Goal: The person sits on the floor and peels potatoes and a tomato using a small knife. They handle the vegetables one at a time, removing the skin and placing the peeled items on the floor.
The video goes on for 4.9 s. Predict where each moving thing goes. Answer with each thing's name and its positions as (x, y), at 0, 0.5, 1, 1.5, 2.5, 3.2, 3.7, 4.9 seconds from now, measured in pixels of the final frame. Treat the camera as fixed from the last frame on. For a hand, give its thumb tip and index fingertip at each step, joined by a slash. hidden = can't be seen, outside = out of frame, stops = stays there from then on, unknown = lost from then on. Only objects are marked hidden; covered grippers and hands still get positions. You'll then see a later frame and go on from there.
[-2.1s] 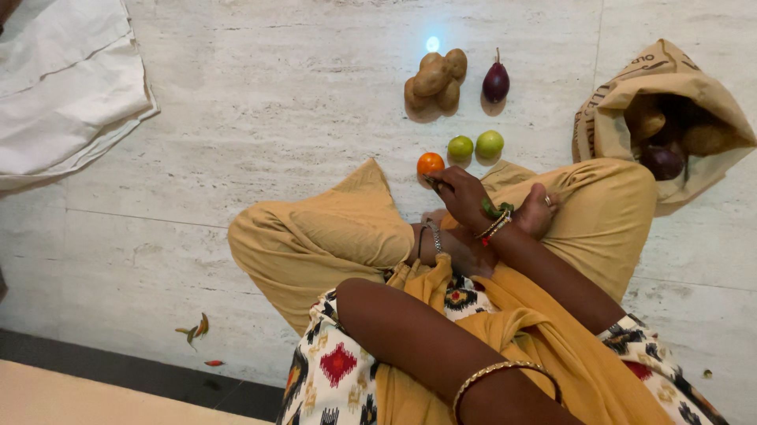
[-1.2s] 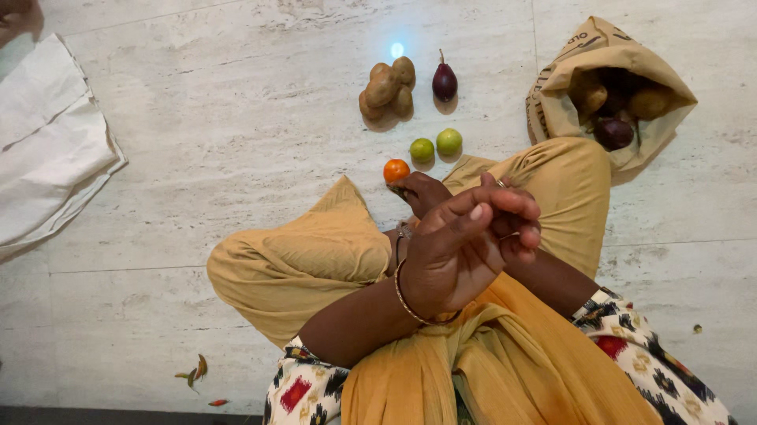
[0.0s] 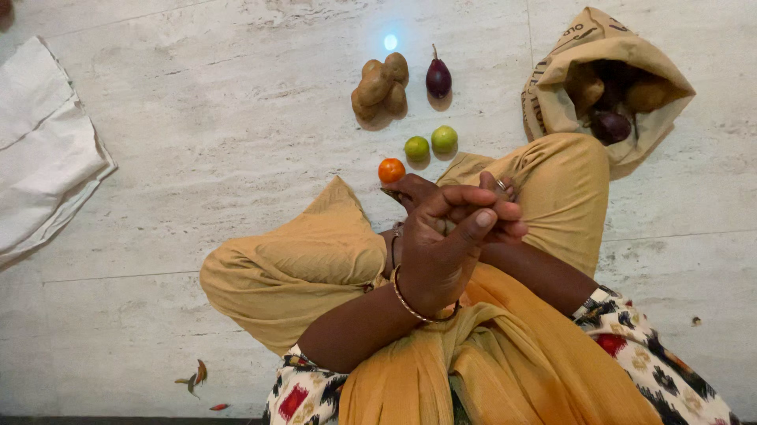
brown potato: (585, 89) (585, 89) (585, 89) (585, 89) (590, 61) (432, 114) (419, 104) (407, 130)
small knife: (393, 194) (391, 203) (408, 175) hidden hidden (468, 109) (452, 108) (439, 123)
left hand: (482, 217)/(488, 200) (539, 399)/(556, 404) outside (420, 196)/(420, 177) (422, 177)/(417, 145) (406, 182)/(412, 150) (409, 160)/(420, 165) (391, 151)/(392, 143)
right hand: (495, 208)/(458, 175) (395, 207)/(384, 195) (413, 179)/(403, 165) (612, 102)/(612, 88) (617, 74)/(623, 55) (453, 112)/(445, 96) (434, 116)/(432, 98) (422, 132)/(413, 124)

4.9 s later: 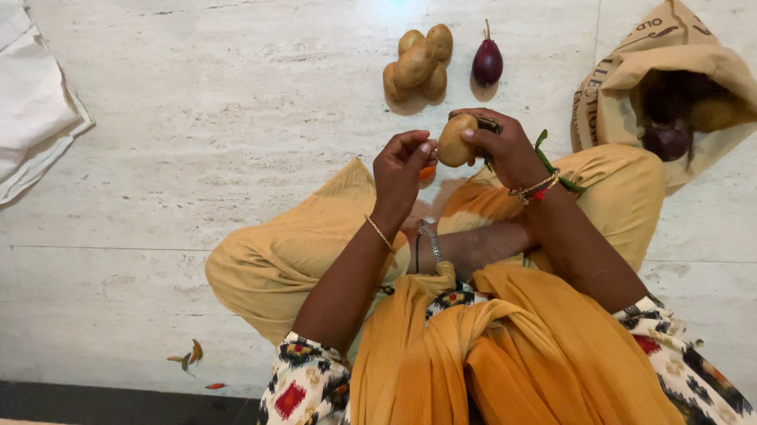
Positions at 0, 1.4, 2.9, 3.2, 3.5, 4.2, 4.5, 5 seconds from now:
brown potato: (458, 139) (439, 135) (431, 131) (429, 128) (439, 139) stops
small knife: (485, 123) (466, 138) (464, 131) (455, 132) (459, 127) (456, 137) (458, 133) (451, 139)
left hand: (425, 145)/(427, 136) (435, 143)/(442, 154) (415, 130)/(442, 139) (411, 130)/(440, 138) (422, 135)/(446, 145) (413, 132)/(440, 139) (426, 140)/(434, 145) (439, 148)/(417, 161)
right hand: (465, 131)/(454, 118) (459, 141)/(452, 117) (462, 136)/(450, 116) (447, 154)/(438, 131) (460, 132)/(447, 111) (449, 151)/(436, 136) (460, 138)/(449, 119) (456, 144)/(444, 123)

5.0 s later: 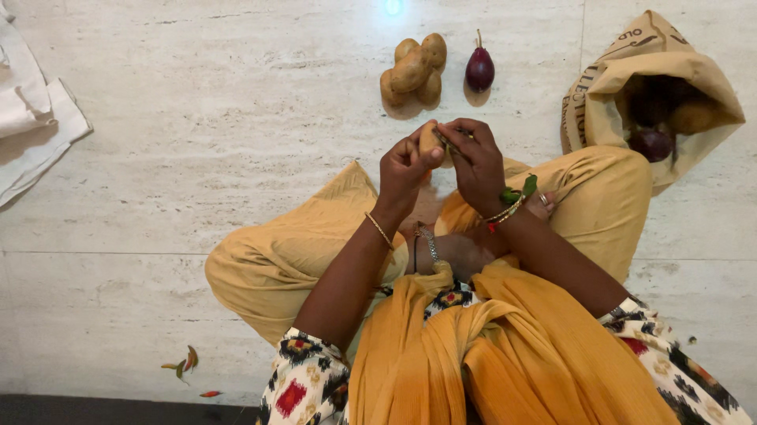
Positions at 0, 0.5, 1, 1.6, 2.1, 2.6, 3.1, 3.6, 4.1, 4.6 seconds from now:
left hand: (436, 151)/(414, 164) (431, 151)/(414, 155) (431, 153)/(417, 145) (426, 150)/(419, 140) (415, 145)/(416, 140) (414, 146)/(417, 138) (433, 150)/(426, 139) (420, 143)/(421, 130) (414, 138)/(420, 124) (411, 139)/(412, 119)
right hand: (452, 147)/(441, 126) (447, 153)/(435, 137) (448, 151)/(437, 131) (456, 148)/(443, 126) (453, 138)/(441, 120) (446, 150)/(430, 133) (448, 143)/(436, 128) (453, 144)/(440, 124) (441, 153)/(430, 146) (444, 150)/(433, 134)

